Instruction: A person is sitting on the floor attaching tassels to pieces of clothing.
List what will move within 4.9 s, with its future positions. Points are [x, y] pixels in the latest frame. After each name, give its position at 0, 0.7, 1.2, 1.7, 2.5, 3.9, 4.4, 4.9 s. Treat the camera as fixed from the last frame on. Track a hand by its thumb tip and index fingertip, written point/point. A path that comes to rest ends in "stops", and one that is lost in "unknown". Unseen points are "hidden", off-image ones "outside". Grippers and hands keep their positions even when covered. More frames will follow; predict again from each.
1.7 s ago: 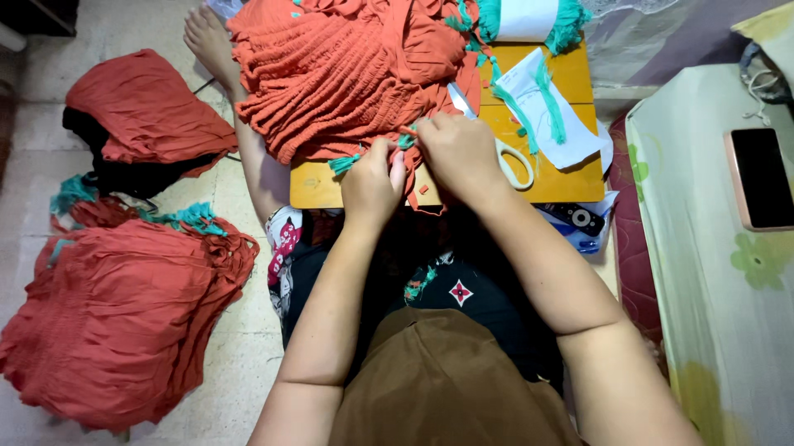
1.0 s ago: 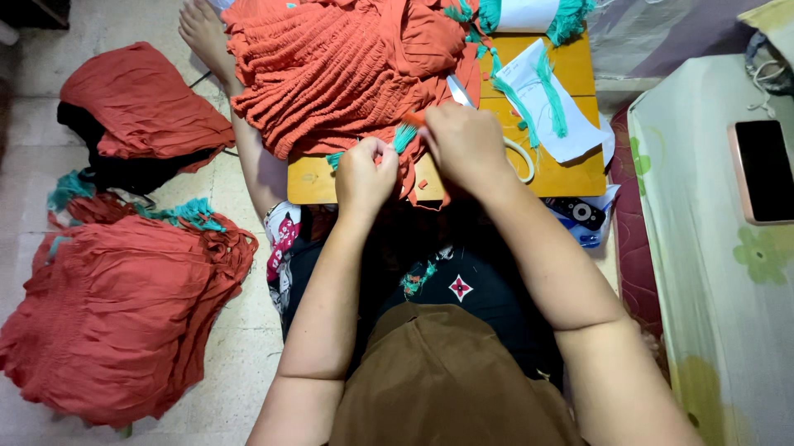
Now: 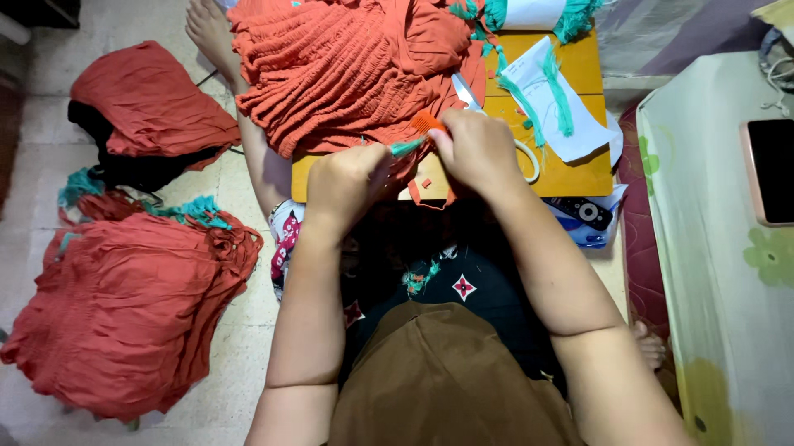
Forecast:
orange plastic comb: [429, 124] [431, 123] [441, 153] [442, 136] [444, 105] hidden hidden [427, 112]
long teal yarn tassel: [404, 147] [435, 146] [436, 114] [424, 129] [403, 151] [386, 153] [400, 154] [409, 150]
left hand: [387, 160]/[381, 167] [422, 148]/[425, 143] [403, 133]/[405, 134] [411, 116]/[435, 97] [385, 124]/[404, 117] [380, 125]/[392, 137] [387, 123]/[413, 154] [409, 150]/[424, 164]
right hand: [435, 133]/[444, 128] [440, 147]/[432, 159] [438, 114]/[427, 137] [428, 129]/[418, 150] [455, 111]/[448, 108] [438, 146]/[373, 103] [415, 113]/[403, 123] [434, 125]/[419, 121]

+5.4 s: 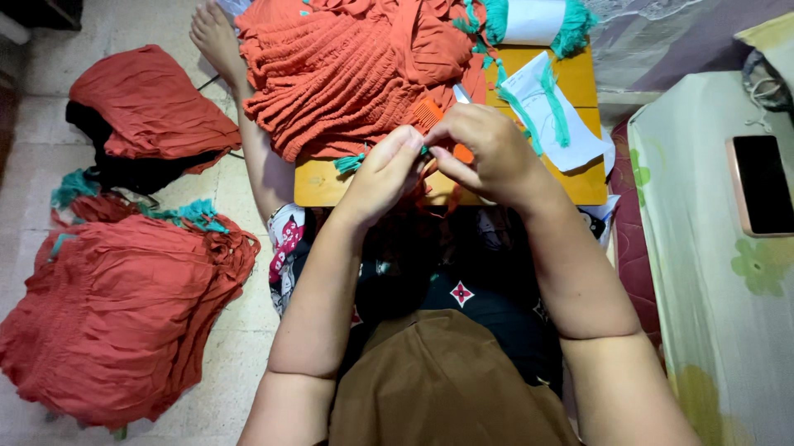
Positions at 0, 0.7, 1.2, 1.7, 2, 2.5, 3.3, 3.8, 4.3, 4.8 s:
long teal yarn tassel: [424, 151] [433, 152] [434, 147] [432, 153] [432, 152] [433, 150] hidden hidden hidden [429, 134]
left hand: [419, 137]/[432, 155] [427, 145]/[442, 159] [431, 148]/[440, 169] [432, 153]/[438, 175] [431, 149]/[443, 158] [429, 149]/[437, 160] [430, 151]/[439, 160] [429, 153]/[437, 162] [452, 141]/[449, 154] [423, 135]/[425, 146]
right hand: [427, 146]/[426, 142] [440, 148]/[438, 147] [440, 139]/[440, 141] [437, 149]/[435, 150] [438, 147]/[438, 150] [434, 145]/[428, 146] [436, 145]/[431, 146] [438, 148]/[430, 150] [464, 137]/[457, 137] [516, 147]/[512, 147]

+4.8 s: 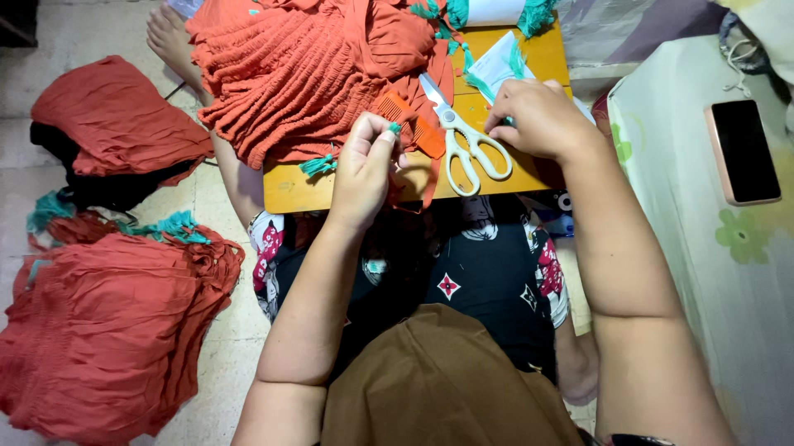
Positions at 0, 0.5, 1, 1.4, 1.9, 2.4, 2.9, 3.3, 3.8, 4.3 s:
long teal yarn tassel: [395, 129] [397, 106] [414, 138] [414, 135] [402, 130] [402, 138] [385, 134] [421, 151] [393, 147] [389, 136]
left hand: [389, 131]/[392, 142] [396, 111]/[396, 121] [408, 143]/[404, 152] [399, 151]/[402, 155] [397, 137]/[399, 141] [399, 140]/[404, 145] [383, 136]/[390, 144] [408, 159]/[413, 158] [400, 141]/[406, 144] [394, 140]/[399, 141]
right hand: [492, 133]/[488, 133] [452, 104]/[447, 106] [413, 115]/[410, 130] [408, 162]/[406, 158] [403, 135]/[392, 121] [402, 133]/[397, 125] [404, 144]/[403, 149] [414, 129]/[418, 129] [420, 121]/[405, 121] [391, 156]/[402, 141]

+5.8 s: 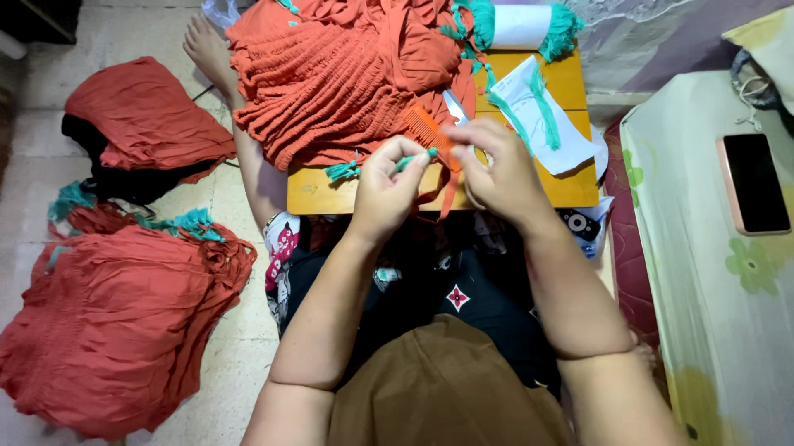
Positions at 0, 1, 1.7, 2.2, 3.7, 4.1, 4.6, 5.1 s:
left hand: [425, 156]/[431, 157] [403, 148]/[412, 128] [418, 155]/[421, 146] [409, 151]/[410, 152] [412, 147]/[416, 150] [414, 156]/[412, 160] [414, 154]/[420, 159] [417, 155]/[418, 163]
right hand: [456, 147]/[443, 133] [445, 130]/[441, 132] [438, 131]/[436, 135] [432, 144]/[420, 154] [421, 149]/[425, 148] [418, 159]/[422, 162] [421, 154]/[418, 156] [449, 150]/[437, 130]

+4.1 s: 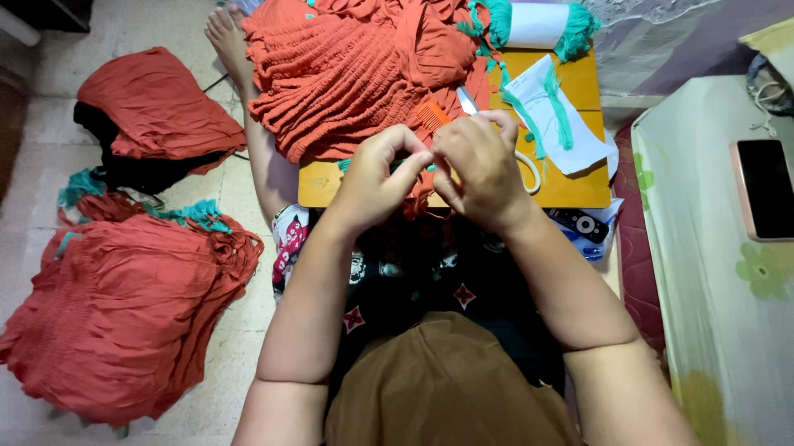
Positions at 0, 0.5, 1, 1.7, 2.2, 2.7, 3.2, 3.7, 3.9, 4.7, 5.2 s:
long teal yarn tassel: [431, 167] [430, 169] [432, 168] [420, 123] [425, 122] [427, 143] [427, 161] [428, 163] [428, 164] [421, 143] [451, 147]
left hand: [429, 153]/[427, 157] [430, 150]/[436, 155] [433, 152]/[433, 160] [409, 140]/[411, 154] [424, 143]/[422, 147] [430, 153]/[430, 152] [422, 148]/[427, 147] [429, 154]/[431, 154] [428, 155]/[432, 154] [405, 137]/[408, 136] [419, 155]/[409, 137]
right hand: [433, 156]/[437, 159] [438, 151]/[434, 153] [466, 147]/[455, 127] [452, 128]/[450, 138] [441, 141]/[446, 144] [436, 141]/[436, 143] [428, 148]/[435, 149] [435, 151]/[439, 150] [433, 146]/[432, 145] [442, 147]/[447, 148] [420, 153]/[423, 149]

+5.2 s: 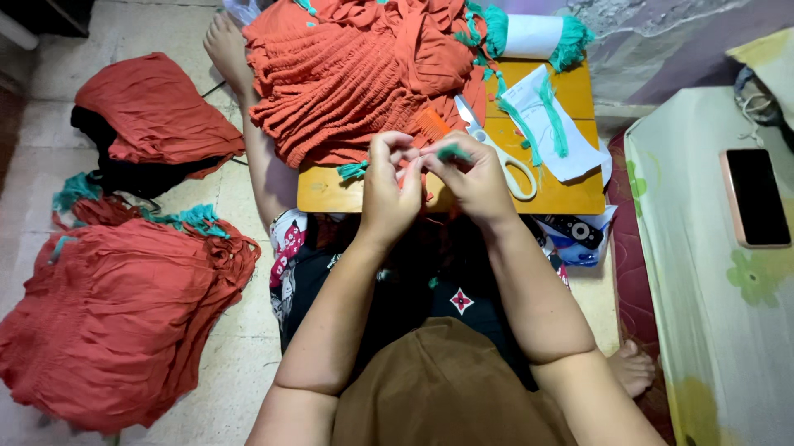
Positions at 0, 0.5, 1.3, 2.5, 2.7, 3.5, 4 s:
long teal yarn tassel: [450, 152] [426, 137] [423, 137] [424, 140] [428, 138] [403, 65] [369, 68]
short teal yarn tassel: [352, 171] [352, 171] [352, 171] [352, 171] [352, 171] [387, 170] [409, 169]
left hand: [419, 160]/[409, 142] [404, 150]/[407, 147] [397, 153]/[398, 148] [403, 150]/[402, 153] [402, 148]/[403, 147] [391, 99]/[399, 94] [358, 102]/[358, 96]
right hand: [421, 158]/[423, 153] [458, 119]/[463, 117] [451, 123]/[451, 118] [478, 95]/[474, 90] [459, 117]/[457, 113] [454, 160]/[447, 157] [469, 125]/[467, 136]

